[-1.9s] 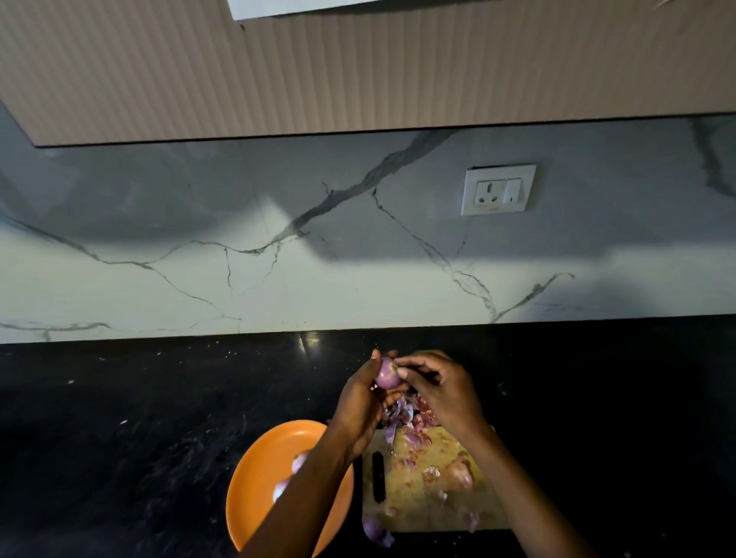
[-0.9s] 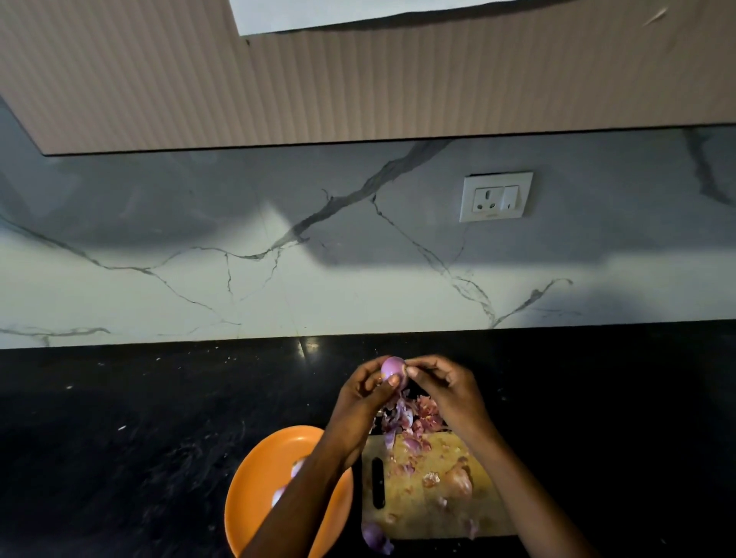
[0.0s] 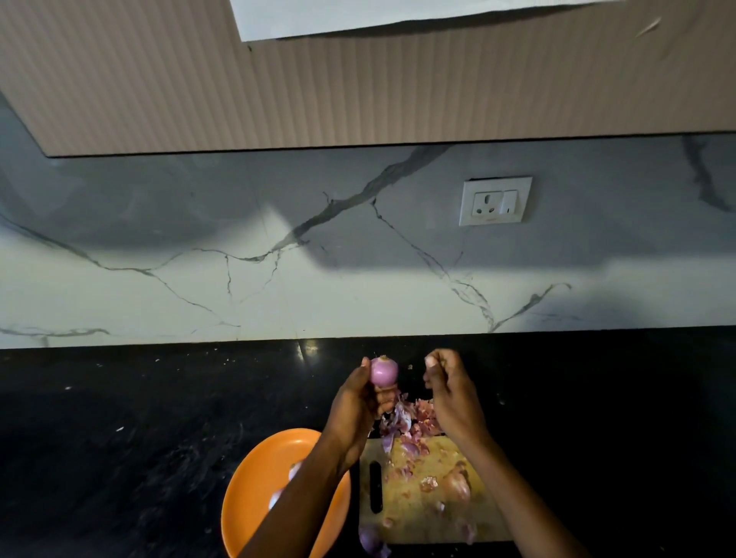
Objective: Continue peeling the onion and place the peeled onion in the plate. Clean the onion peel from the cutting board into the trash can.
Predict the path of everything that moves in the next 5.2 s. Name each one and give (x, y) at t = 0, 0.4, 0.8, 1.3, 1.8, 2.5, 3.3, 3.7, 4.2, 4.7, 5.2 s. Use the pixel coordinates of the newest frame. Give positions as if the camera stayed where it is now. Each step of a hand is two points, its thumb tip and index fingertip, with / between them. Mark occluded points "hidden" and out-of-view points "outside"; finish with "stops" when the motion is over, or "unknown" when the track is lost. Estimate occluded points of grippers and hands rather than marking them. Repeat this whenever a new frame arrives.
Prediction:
peeled purple onion: (384, 370) (392, 368) (405, 373) (372, 401) (264, 462) (259, 495) stops
wooden cutting board: (431, 490) (431, 490) (431, 490) (431, 490) (431, 490) (431, 490) (431, 490) (431, 490) (428, 488) (433, 483) (439, 449)
left hand: (371, 362)/(391, 366) (377, 362)/(408, 375) (381, 372)/(385, 386) (308, 430)/(308, 420) (235, 489)/(236, 473) (244, 473)/(245, 456) (372, 557)/(379, 500) (392, 513)/(382, 508) (381, 473)/(382, 473) (376, 449)/(378, 451) (360, 420)/(374, 430)
right hand: (430, 359)/(426, 363) (396, 384)/(402, 357) (400, 393)/(408, 365) (369, 424)/(378, 392) (260, 481)/(264, 451) (281, 450)/(287, 436) (429, 477)/(431, 458) (453, 529)/(468, 470) (454, 473)/(461, 450) (487, 457)/(508, 449) (511, 419)/(497, 430)

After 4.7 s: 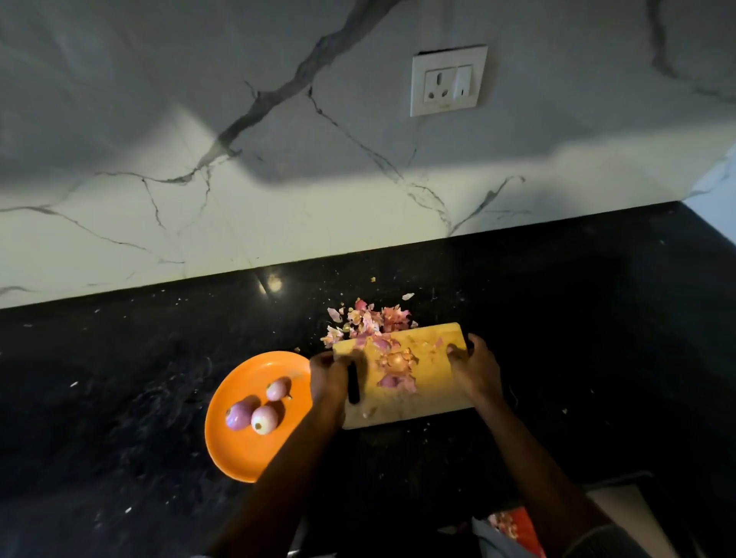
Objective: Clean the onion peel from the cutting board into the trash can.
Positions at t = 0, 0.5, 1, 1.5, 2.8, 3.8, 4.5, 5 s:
wooden cutting board: (404, 375) (406, 343) (414, 337) (411, 336) (403, 330) (459, 308) (562, 333) (555, 343)
left hand: (348, 356)/(350, 358) (327, 332)/(343, 339) (337, 326)/(356, 319) (347, 333)/(364, 327) (329, 315)/(341, 315) (390, 256)/(398, 267) (572, 345)/(566, 331) (568, 366)/(563, 350)
right hand: (450, 346)/(468, 337) (472, 308)/(458, 320) (472, 307)/(468, 313) (469, 305)/(467, 313) (462, 300)/(459, 307) (520, 303)/(522, 312) (616, 366)/(604, 372) (611, 394)/(608, 388)

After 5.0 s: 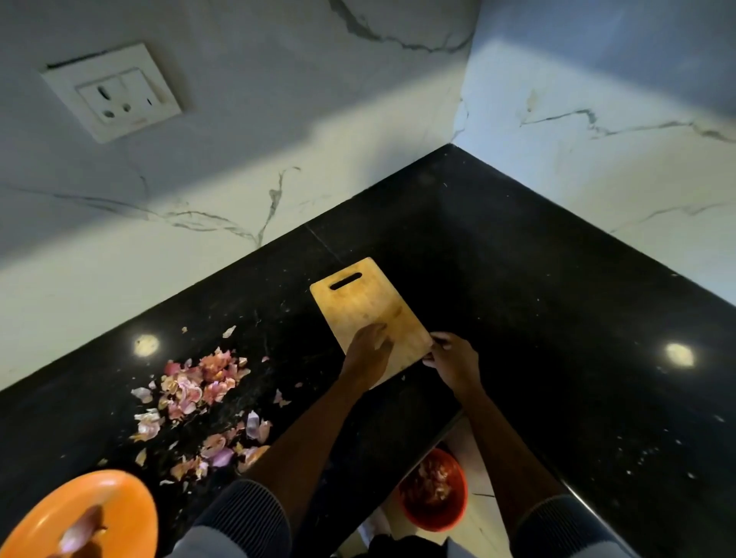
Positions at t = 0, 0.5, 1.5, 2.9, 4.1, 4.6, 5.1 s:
pile of onion peels: (204, 403) (204, 403) (175, 404) (198, 435) (168, 462) (186, 448) (183, 390)
left hand: (388, 338)/(384, 323) (379, 333)/(378, 317) (175, 444)/(151, 436) (164, 413)/(164, 397) (127, 446)/(139, 426) (128, 440)/(141, 421) (142, 421)/(146, 401)
right hand: (433, 344)/(432, 337) (417, 333)/(413, 323) (163, 365)/(164, 345) (182, 403)/(177, 410) (198, 496)/(161, 437) (189, 461)/(183, 440) (188, 383)/(182, 379)

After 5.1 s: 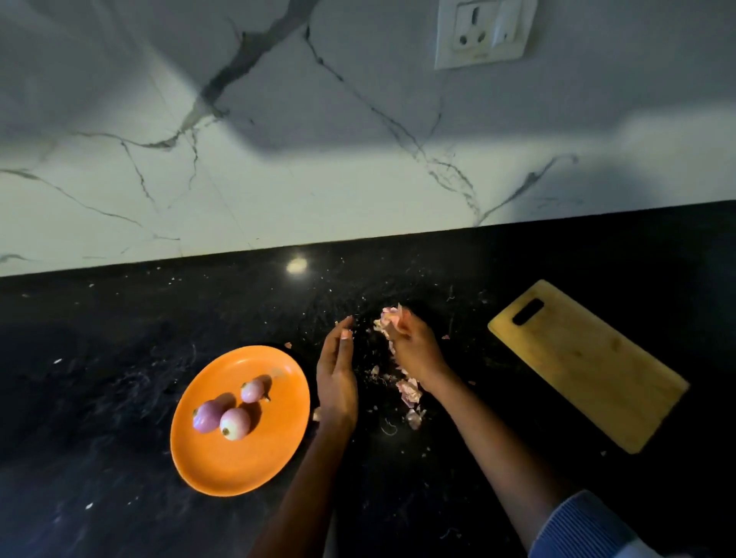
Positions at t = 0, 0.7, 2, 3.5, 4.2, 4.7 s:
pile of onion peels: (393, 328) (622, 511) outside hidden hidden hidden
small bunch of onion peel scraps: (408, 394) (408, 394) hidden (408, 383) (361, 387) (366, 402)
left hand: (347, 334)/(354, 318) (557, 500)/(574, 501) (501, 552)/(509, 555) (337, 406)/(335, 386) (320, 352)/(318, 335) (309, 358)/(310, 338)
right hand: (383, 322)/(378, 315) (607, 482)/(597, 482) outside (426, 366)/(443, 342) (339, 346)/(334, 345) (357, 347)/(348, 339)

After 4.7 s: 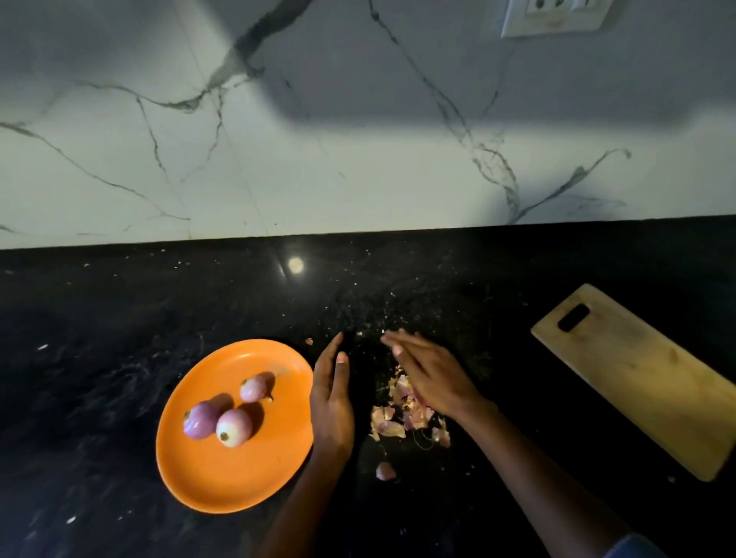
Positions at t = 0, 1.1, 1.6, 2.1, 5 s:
small bunch of onion peel scraps: (406, 411) (390, 422) (377, 442) (370, 414) hidden
left hand: (341, 357)/(341, 335) (305, 376)/(318, 358) (295, 417)/(312, 393) (297, 423)/(312, 400) outside
right hand: (394, 348)/(380, 338) (394, 392)/(376, 378) (370, 427)/(360, 396) (355, 419)/(359, 410) outside

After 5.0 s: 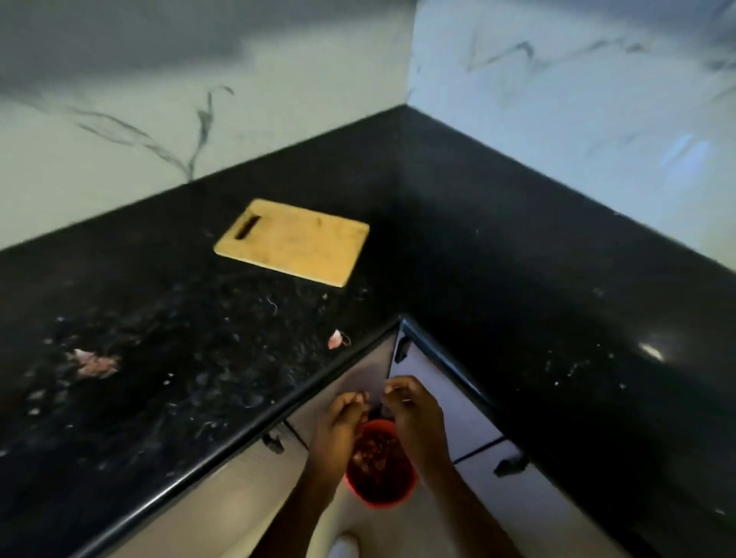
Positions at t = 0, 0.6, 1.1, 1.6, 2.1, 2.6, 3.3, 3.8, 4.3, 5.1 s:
left hand: (361, 404)/(366, 399) (285, 346)/(299, 342) (377, 426)/(384, 422) (374, 453)/(377, 449) (367, 415)/(374, 407) (242, 339)/(254, 326) outside outside outside outside
right hand: (387, 389)/(379, 395) (339, 342)/(331, 338) (391, 426)/(386, 423) (392, 460)/(388, 450) (392, 408)/(386, 406) (311, 311)/(301, 313) (40, 385)/(67, 338) (38, 391)/(27, 370) (17, 434)/(20, 393) (47, 452)/(26, 433)

